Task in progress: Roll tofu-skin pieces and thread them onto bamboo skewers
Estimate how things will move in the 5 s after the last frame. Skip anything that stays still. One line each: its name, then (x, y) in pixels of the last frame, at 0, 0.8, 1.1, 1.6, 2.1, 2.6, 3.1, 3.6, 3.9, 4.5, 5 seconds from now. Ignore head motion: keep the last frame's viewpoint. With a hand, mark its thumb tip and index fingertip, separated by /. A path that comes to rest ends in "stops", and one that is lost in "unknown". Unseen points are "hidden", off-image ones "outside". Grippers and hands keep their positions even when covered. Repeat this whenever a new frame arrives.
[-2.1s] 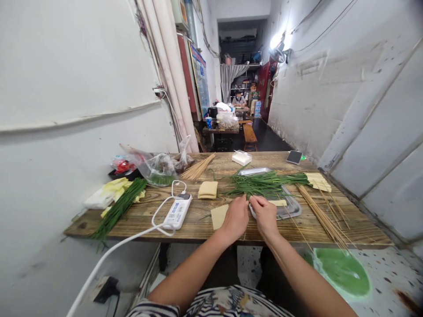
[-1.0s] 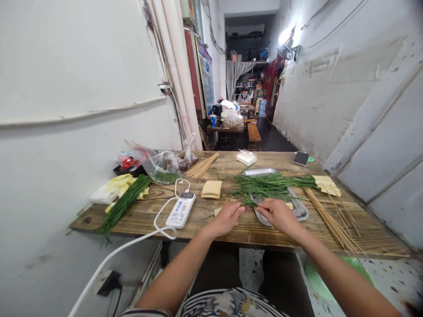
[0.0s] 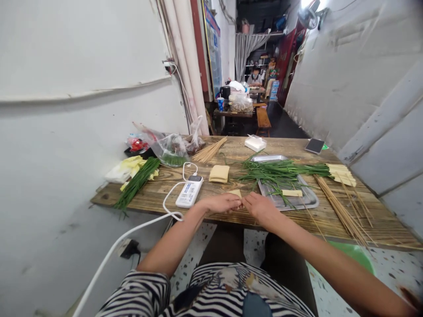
tofu-skin sheet: (235, 195) (227, 186) (226, 184) (227, 189) (226, 189) (229, 191) (230, 192) (231, 192) stops
left hand: (244, 203)/(237, 210) (232, 208)/(235, 208) (232, 207)/(235, 209) (232, 205)/(233, 209) (233, 205)/(233, 209) (229, 207)/(230, 208) (228, 204)/(230, 208) (231, 210)/(233, 209) (231, 208)/(233, 210) stops
right hand: (247, 207)/(244, 206) (241, 208)/(238, 207) (242, 207)/(237, 204) (240, 211)/(238, 209) (236, 207)/(240, 209) (235, 208)/(235, 214) (236, 206)/(235, 209) (236, 205)/(235, 208) (236, 206)/(235, 206) (234, 207)/(235, 213) (234, 207)/(233, 210)

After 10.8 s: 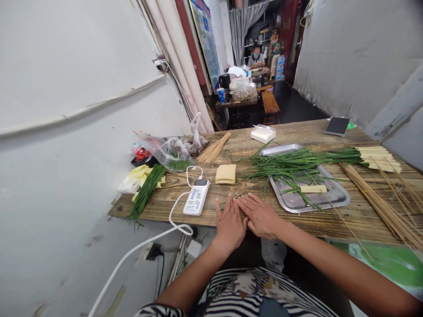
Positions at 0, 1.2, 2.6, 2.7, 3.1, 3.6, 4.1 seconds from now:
bamboo skewer with tofu-skin roll: (316, 188) (316, 188) (342, 185) (335, 183) (255, 212) (250, 216) (250, 217)
left hand: (247, 215)/(238, 200) (236, 209)/(241, 202) (239, 199)/(242, 200) stops
right hand: (247, 221)/(236, 203) (255, 193)/(244, 187) (380, 230)/(371, 215) (372, 235)/(362, 215) (280, 241)/(270, 232) (274, 245)/(264, 231) (274, 246)/(264, 231)

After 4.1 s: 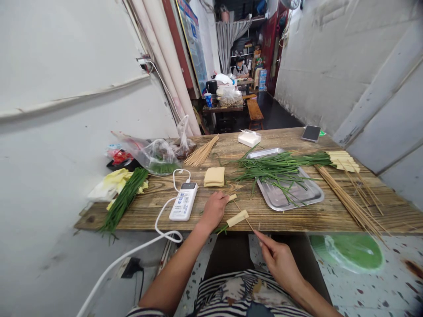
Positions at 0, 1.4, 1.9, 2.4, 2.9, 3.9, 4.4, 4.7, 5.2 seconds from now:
tofu-skin sheet: (231, 198) (232, 197) (231, 198) (231, 198) (232, 197) (237, 196) stops
bamboo skewer with tofu-skin roll: (239, 217) (237, 215) (236, 213) (233, 207) (233, 202) (239, 203) stops
left hand: (228, 199)/(229, 202) (228, 199)/(230, 203) (228, 199)/(231, 203) (229, 198)/(232, 203) (230, 203)/(231, 197) (239, 207)/(238, 194) (237, 203)/(241, 197) (237, 204)/(242, 198) (238, 203)/(243, 201)
right hand: (262, 244)/(253, 231) (258, 242)/(248, 229) (255, 239)/(245, 227) (250, 229)/(241, 218) (245, 219)/(239, 209) (251, 225)/(244, 212) (252, 227)/(244, 214) (251, 229)/(244, 216) (255, 231)/(246, 217)

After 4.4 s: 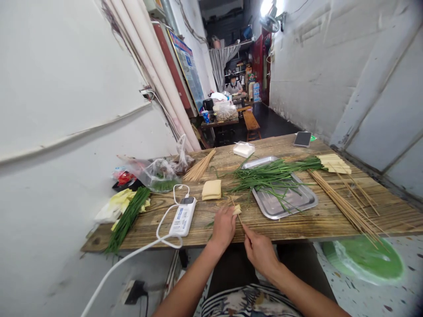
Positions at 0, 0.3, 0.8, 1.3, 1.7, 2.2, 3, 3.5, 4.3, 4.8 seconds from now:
tofu-skin sheet: (237, 208) (237, 208) (237, 208) (285, 192) (284, 195) stops
bamboo skewer with tofu-skin roll: (237, 212) (238, 213) (238, 213) (287, 196) stops
tofu-skin sheet: (211, 188) (211, 188) (211, 188) (211, 188) (211, 188) (209, 186) (219, 182) (220, 204) (229, 211) (229, 211)
left hand: (234, 214)/(237, 208) (234, 214)/(238, 209) (235, 214)/(239, 211) (286, 199)/(282, 195) (259, 191)/(260, 189) (206, 197)/(209, 191) (202, 197)/(198, 187) (215, 208)/(217, 197) (225, 224)/(228, 215) (226, 223)/(230, 215)
right hand: (248, 237)/(241, 225) (249, 240)/(241, 227) (252, 242)/(243, 228) (305, 224)/(296, 212) (309, 208)/(309, 200) (213, 192)/(212, 190) (220, 176)/(222, 181) (226, 211)/(231, 215) (278, 172)/(277, 171) (277, 170)/(278, 173)

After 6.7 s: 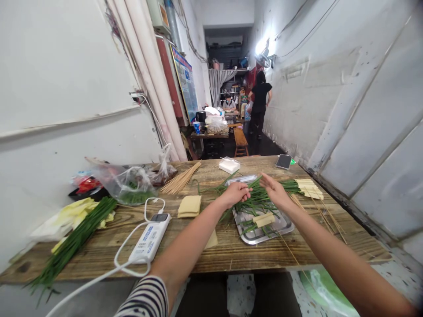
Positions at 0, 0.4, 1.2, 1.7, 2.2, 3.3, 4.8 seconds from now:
small bunch of green chives: (249, 190) (248, 193) (249, 193) (240, 195) (240, 196) (243, 194) (222, 204)
left hand: (248, 191)/(249, 197) (249, 193)/(248, 197) (245, 190)/(244, 194) (242, 194)/(241, 199) (236, 202)/(235, 207) (240, 193)/(243, 202) (221, 203)/(227, 209)
right hand: (264, 187)/(259, 171) (264, 182)/(261, 173) (256, 195)/(257, 200) (264, 170)/(264, 172) (240, 201)/(243, 200) (243, 187)/(244, 190) (221, 210)/(216, 211)

